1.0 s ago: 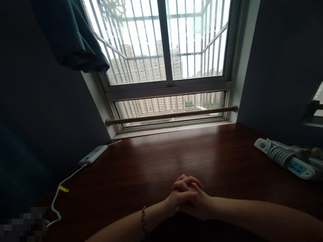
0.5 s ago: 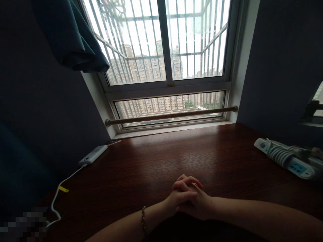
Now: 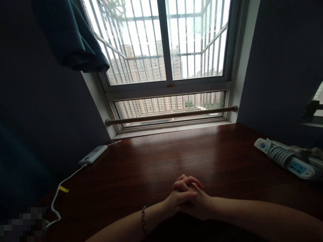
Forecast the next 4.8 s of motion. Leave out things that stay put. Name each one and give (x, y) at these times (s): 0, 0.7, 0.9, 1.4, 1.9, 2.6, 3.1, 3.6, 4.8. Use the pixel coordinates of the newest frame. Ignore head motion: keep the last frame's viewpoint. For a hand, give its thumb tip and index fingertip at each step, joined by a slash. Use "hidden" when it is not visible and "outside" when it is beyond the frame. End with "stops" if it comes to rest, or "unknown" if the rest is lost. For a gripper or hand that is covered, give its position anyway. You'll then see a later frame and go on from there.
left hand: (197, 199)/(200, 189) (197, 200)/(200, 189) (196, 199)/(200, 190) (196, 199)/(200, 189) (196, 197)/(201, 189) (196, 198)/(200, 189) (196, 198)/(201, 188) (197, 197)/(201, 188) (203, 206)/(198, 173)
right hand: (178, 213)/(173, 189) (177, 213)/(173, 189) (177, 213)/(173, 189) (177, 214)/(173, 189) (177, 213)/(174, 189) (177, 213)/(173, 189) (177, 213)/(174, 188) (177, 214)/(174, 188) (199, 234)/(178, 203)

